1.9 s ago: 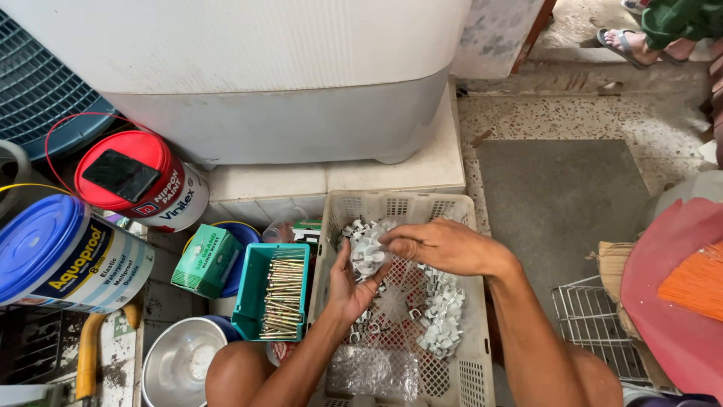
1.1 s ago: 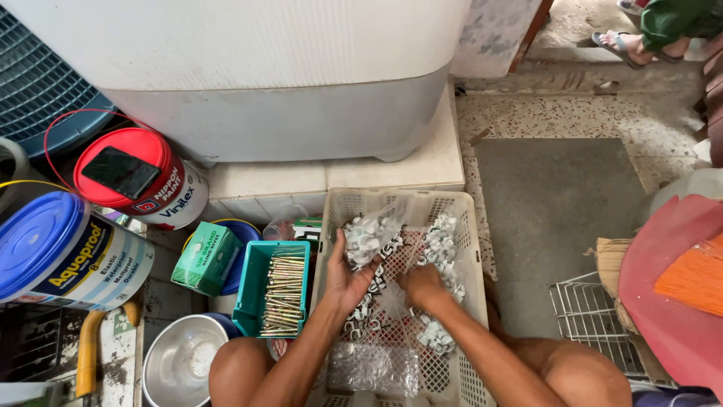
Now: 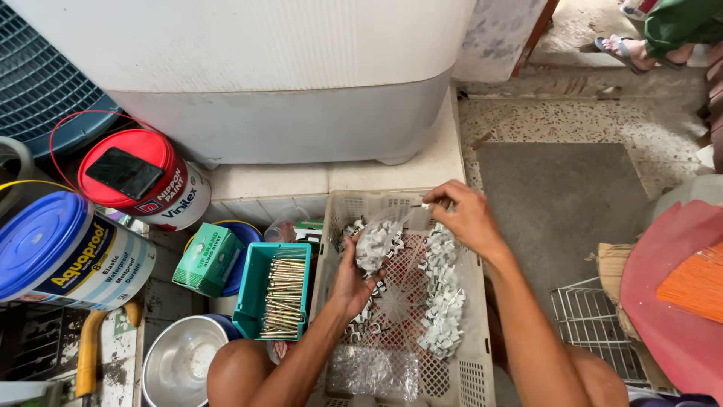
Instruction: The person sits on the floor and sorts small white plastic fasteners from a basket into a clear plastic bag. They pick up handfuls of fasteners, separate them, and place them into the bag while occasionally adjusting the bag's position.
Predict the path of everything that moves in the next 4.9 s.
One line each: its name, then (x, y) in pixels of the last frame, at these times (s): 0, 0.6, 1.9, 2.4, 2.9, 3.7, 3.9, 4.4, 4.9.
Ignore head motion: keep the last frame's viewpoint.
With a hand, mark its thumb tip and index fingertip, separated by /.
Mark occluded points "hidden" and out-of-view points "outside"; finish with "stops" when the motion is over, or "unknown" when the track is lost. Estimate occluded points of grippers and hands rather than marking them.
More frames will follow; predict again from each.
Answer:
clear plastic bag of white fasteners: (377, 241) (387, 258) (376, 256) (382, 255) (374, 237) (376, 242) (382, 250) (381, 248) (371, 240)
left hand: (345, 234)/(367, 232) (361, 240)/(384, 238) (358, 240)/(370, 239) (370, 242)/(374, 230) (350, 235)/(374, 236) (352, 234)/(366, 224) (356, 239)/(369, 224) (346, 232)/(370, 222) (336, 227)/(358, 219)
right hand: (431, 211)/(428, 203) (403, 246)/(397, 231) (383, 256)/(373, 244) (390, 257)/(384, 251) (399, 214)/(397, 206) (376, 297)/(373, 280) (373, 290)/(375, 290) (379, 289)/(371, 282) (387, 254)/(390, 243)

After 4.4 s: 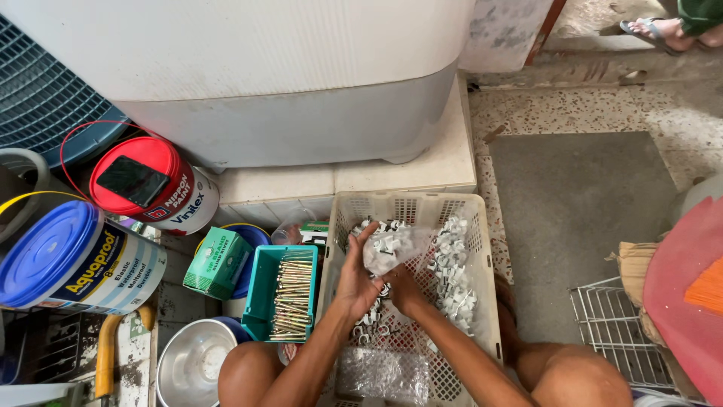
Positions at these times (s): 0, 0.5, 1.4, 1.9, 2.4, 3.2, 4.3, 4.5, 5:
clear plastic bag of white fasteners: (386, 249) (376, 241) (390, 250) (399, 259) (393, 251) (399, 242) (387, 248) (376, 241) (362, 231)
small white cable clip: hidden (397, 248) (421, 219) hidden hidden hidden hidden hidden hidden
left hand: (350, 233)/(375, 223) (340, 229)/(363, 219) (360, 236)/(383, 229) (377, 245)/(397, 241) (368, 239)/(384, 231) (385, 267)/(386, 231) (409, 298)/(393, 260) (404, 284)/(385, 247) (392, 268)/(366, 236)
right hand: (387, 289)/(379, 283) (395, 254)/(398, 243) (419, 223)/(425, 211) (394, 237)/(401, 228) (412, 260)/(413, 247) (419, 222)/(413, 220) (440, 193)/(439, 169) (409, 232)/(412, 210) (398, 267)/(400, 228)

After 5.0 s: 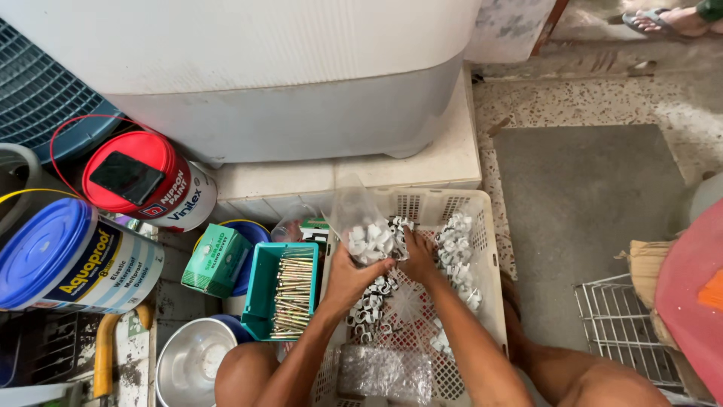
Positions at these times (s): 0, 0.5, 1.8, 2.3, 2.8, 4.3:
clear plastic bag of white fasteners: (365, 232) (352, 226) (397, 250) (412, 266) (413, 271) (388, 240)
small white cable clip: hidden hidden (418, 216) (446, 251) hidden hidden
left hand: (395, 270)/(369, 237) (384, 256)/(354, 226) (398, 278)/(381, 240) (410, 291)/(403, 249) (411, 298)/(407, 255) (407, 276)/(387, 231)
right hand: (401, 266)/(403, 226) (392, 270)/(393, 264) (421, 222)/(421, 208) (451, 248)/(446, 244) (439, 256)/(444, 254) (396, 270)/(398, 271)

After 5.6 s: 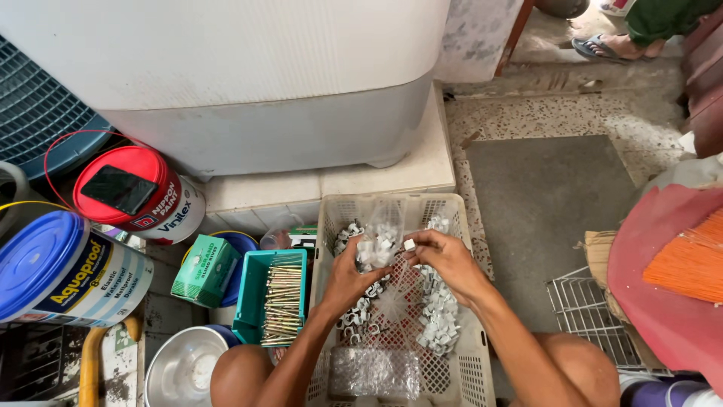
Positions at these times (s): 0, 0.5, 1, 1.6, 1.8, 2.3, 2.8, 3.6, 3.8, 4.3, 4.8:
clear plastic bag of white fasteners: (377, 244) (384, 245) (388, 250) (398, 257) (400, 259) (400, 260) (401, 264) (374, 235) stops
small white cable clip: (409, 244) (427, 219) (435, 215) (432, 228) (422, 232) hidden hidden hidden hidden hidden hidden
left hand: (394, 276)/(373, 244) (396, 277)/(377, 246) (395, 277)/(379, 246) (397, 285)/(388, 251) (401, 287)/(392, 254) (402, 292)/(391, 258) (402, 292)/(393, 257) (389, 271)/(366, 236) (387, 268)/(365, 235) (382, 265)/(363, 233) (382, 265)/(362, 232)
right hand: (419, 252)/(407, 240) (428, 227)/(426, 211) (441, 218)/(444, 208) (436, 229)/(443, 224) (424, 237)/(430, 232) (421, 243)/(420, 245) (406, 268)/(410, 251) (420, 231)/(422, 215) (388, 309)/(386, 294) (369, 342)/(371, 311) (383, 328)/(363, 325)

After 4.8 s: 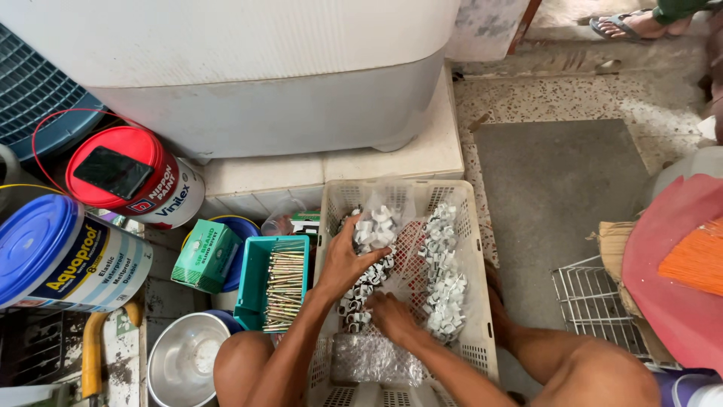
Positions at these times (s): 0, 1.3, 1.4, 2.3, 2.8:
clear plastic bag of white fasteners: (377, 223) (413, 255) (417, 257) (415, 259) (405, 250)
left hand: (386, 253)/(366, 218) (411, 286)/(404, 249) (415, 289)/(408, 251) (413, 288)/(407, 250) (409, 279)/(398, 237)
right hand: (386, 314)/(365, 312) (443, 238)/(441, 229) (444, 246)/(439, 236) (444, 257)/(427, 259) (437, 252)/(415, 247)

